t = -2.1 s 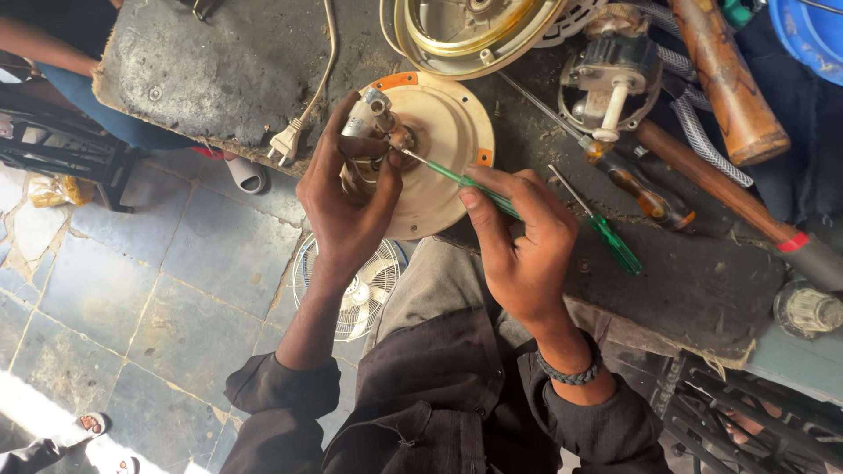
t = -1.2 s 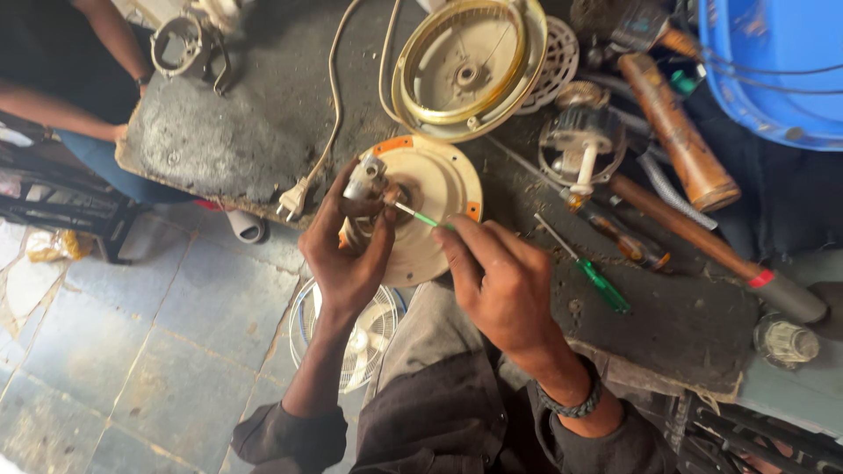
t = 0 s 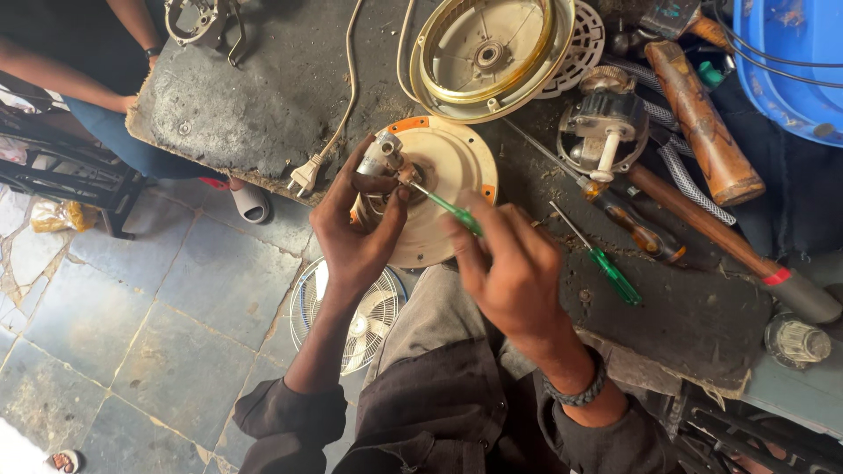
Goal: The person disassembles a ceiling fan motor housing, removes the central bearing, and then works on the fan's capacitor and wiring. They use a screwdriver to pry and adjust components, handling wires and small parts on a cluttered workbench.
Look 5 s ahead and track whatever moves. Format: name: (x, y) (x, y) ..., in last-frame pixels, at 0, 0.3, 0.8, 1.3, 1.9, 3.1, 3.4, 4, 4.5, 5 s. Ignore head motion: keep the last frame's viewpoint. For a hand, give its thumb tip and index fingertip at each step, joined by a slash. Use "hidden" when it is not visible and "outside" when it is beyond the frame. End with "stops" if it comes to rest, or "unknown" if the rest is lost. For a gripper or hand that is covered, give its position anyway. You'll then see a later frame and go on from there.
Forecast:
left hand: (401, 191)/(392, 176) (400, 190)/(394, 179) (393, 190)/(388, 182) (393, 189)/(387, 184) (394, 191)/(385, 187) (391, 192)/(383, 186) (392, 191)/(384, 185) (386, 191)/(377, 188) (386, 193)/(378, 191) (402, 202)/(369, 159)
right hand: (455, 216)/(467, 193) (452, 223)/(462, 200) (456, 216)/(464, 204) (460, 213)/(463, 201) (460, 216)/(462, 217) (446, 213)/(458, 201) (445, 215)/(454, 204) (443, 229)/(456, 215) (441, 230)/(461, 210) (451, 220)/(462, 209)

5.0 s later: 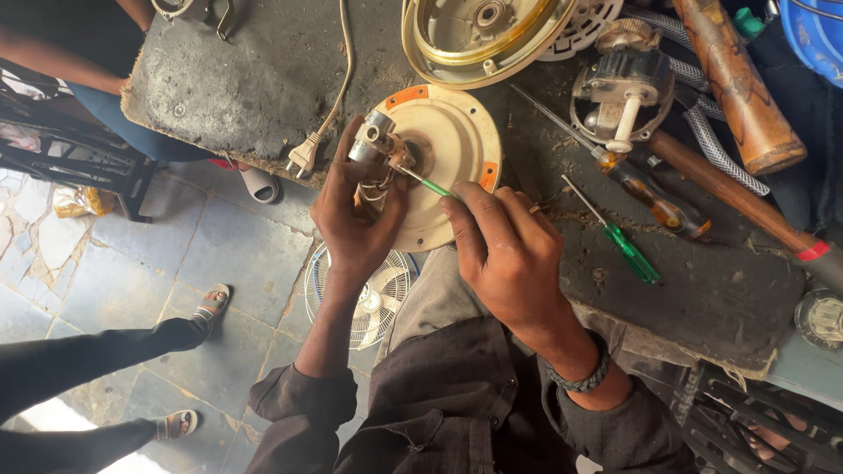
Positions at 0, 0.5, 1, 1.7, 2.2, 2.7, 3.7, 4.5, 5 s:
green-handled tester screwdriver: (445, 195) (448, 197) (452, 200) (461, 206) (459, 210) (462, 205) (468, 204) (501, 254) (481, 270)
silver cylindrical capacitor with wires: (367, 144) (364, 147) (371, 148) (374, 151) (367, 146) (368, 150) (354, 176) (382, 309) (452, 271)
left hand: (399, 183)/(361, 138) (395, 188)/(376, 178) (394, 189)/(379, 173) (392, 202)/(376, 180) (371, 152)/(362, 113) (377, 165)/(362, 93) (365, 195)/(360, 130) (414, 329)/(380, 300) (391, 235)/(371, 214)
right hand: (448, 201)/(459, 188) (455, 206)/(464, 193) (458, 210)/(470, 197) (454, 211)/(467, 196) (462, 227)/(454, 200) (465, 224)/(463, 195) (473, 219)/(471, 189) (468, 273)/(475, 249) (462, 282)/(454, 284)

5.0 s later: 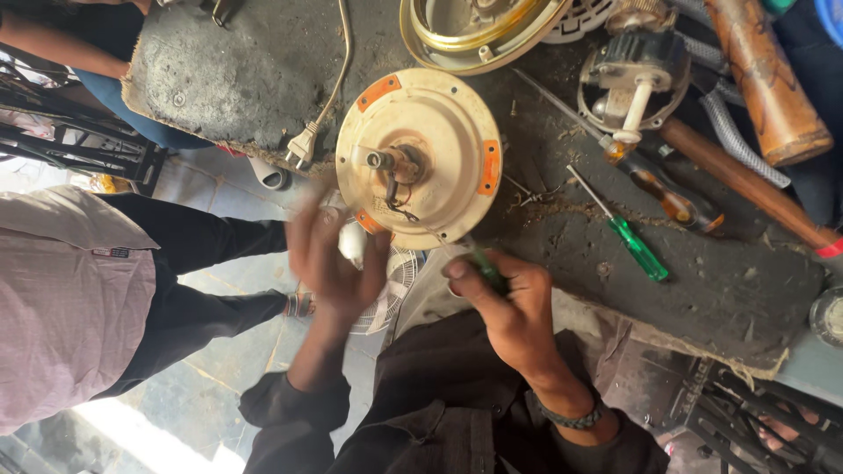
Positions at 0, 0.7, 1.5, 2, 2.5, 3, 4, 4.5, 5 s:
green-handled tester screwdriver: (479, 258) (487, 314) (574, 197) (558, 197) (570, 184) (592, 158) (579, 155) (580, 162) (572, 155)
silver cylindrical capacitor with wires: (449, 259) (471, 348) (600, 172) (589, 171) (573, 168) (556, 165) (551, 183) stops
left hand: (385, 223)/(363, 201) (391, 161)/(387, 146) (399, 156)/(390, 120) (395, 151)/(380, 131) (427, 141)/(410, 123) (407, 180)/(423, 90) (420, 178)/(392, 145) (427, 162)/(387, 151) (424, 163)/(386, 137)
right hand: (460, 271)/(451, 272) (469, 318)/(461, 325) (575, 179)/(586, 161) (558, 178)/(573, 160) (556, 181)/(584, 151) (584, 182)/(609, 145) (576, 177)/(592, 150) stops

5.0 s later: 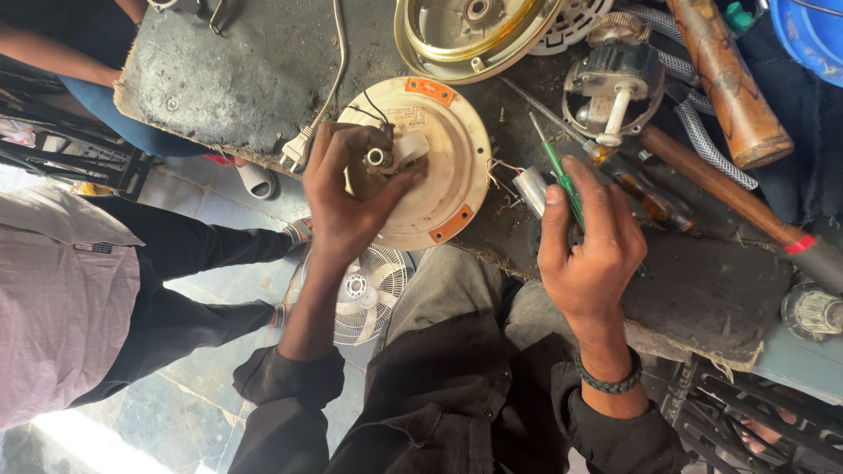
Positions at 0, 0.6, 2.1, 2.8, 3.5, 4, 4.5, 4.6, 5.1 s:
green-handled tester screwdriver: (557, 167) (444, 216) (444, 207) (443, 214) (438, 218) (432, 212) stops
left hand: (416, 172)/(380, 147) (395, 179)/(385, 138) (401, 177)/(391, 137) (397, 182)/(385, 142) (396, 179)/(382, 141) (396, 179)/(378, 139) (394, 179)/(357, 142) (394, 176)/(370, 153) (385, 187)/(404, 164)
right hand: (556, 191)/(571, 164) (446, 231)/(450, 208) (440, 218)/(455, 211) (441, 225)/(454, 214) (435, 223)/(447, 216) stops

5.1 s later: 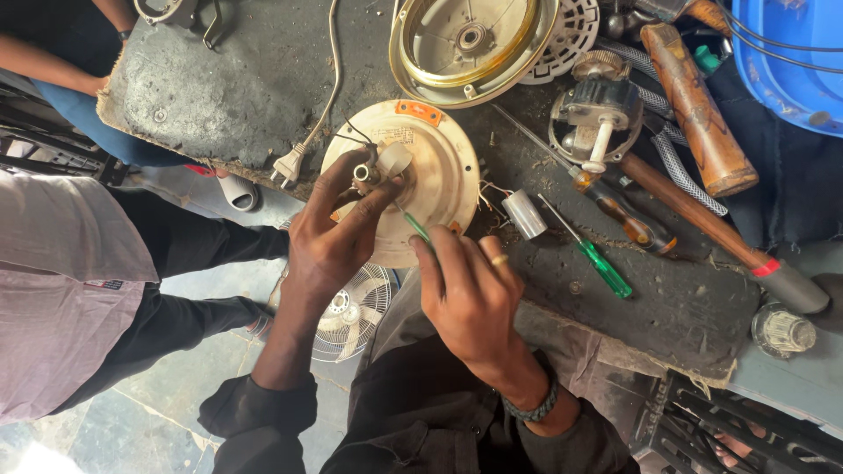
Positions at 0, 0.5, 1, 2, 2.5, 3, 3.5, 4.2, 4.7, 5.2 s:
green-handled tester screwdriver: (421, 232) (496, 236) (524, 250) (557, 227) (547, 224) (554, 219) (560, 222) (570, 218) (503, 266) (394, 224)
silver cylindrical capacitor with wires: (524, 215) (524, 215) (525, 217) (554, 198) stops
left hand: (377, 203)/(396, 181) (386, 192)/(397, 184) (405, 199)/(402, 198) (448, 205)/(428, 185) (387, 184)/(351, 168) (377, 191)/(374, 167) (380, 178)/(367, 162) (406, 160)/(374, 155) (389, 151)/(402, 161) (398, 161)/(407, 167)
right hand: (425, 238)/(433, 231) (496, 243)/(517, 236) (522, 241)/(554, 230) (551, 222)/(583, 206) (542, 223)/(574, 208) (545, 222)/(574, 210) (550, 220)/(578, 209) (558, 227)/(579, 219) (477, 247)/(492, 243) (388, 221)/(411, 205)

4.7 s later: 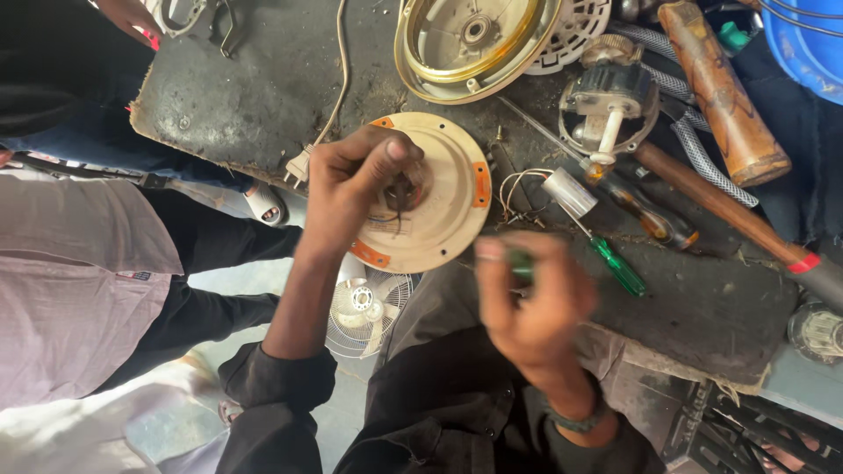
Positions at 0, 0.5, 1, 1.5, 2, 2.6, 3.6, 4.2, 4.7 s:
green-handled tester screwdriver: (516, 263) (406, 219) (431, 224) (456, 230) (468, 218) (564, 252) (522, 161) (528, 174) (528, 174)
left hand: (400, 144)/(413, 155) (408, 154)/(418, 160) (427, 162)/(428, 160) (431, 166)/(431, 163) (428, 164)/(434, 165) (423, 160)/(428, 158) (381, 151)/(398, 148) (397, 175)/(412, 166) (416, 207)/(416, 182)
right hand: (489, 243)/(506, 239) (399, 216)/(422, 200) (424, 232)/(434, 222) (433, 233)/(443, 239) (436, 222)/(439, 221) (524, 228)/(528, 223) (528, 180)/(529, 159) (450, 222)/(448, 206) (469, 208)/(464, 198)

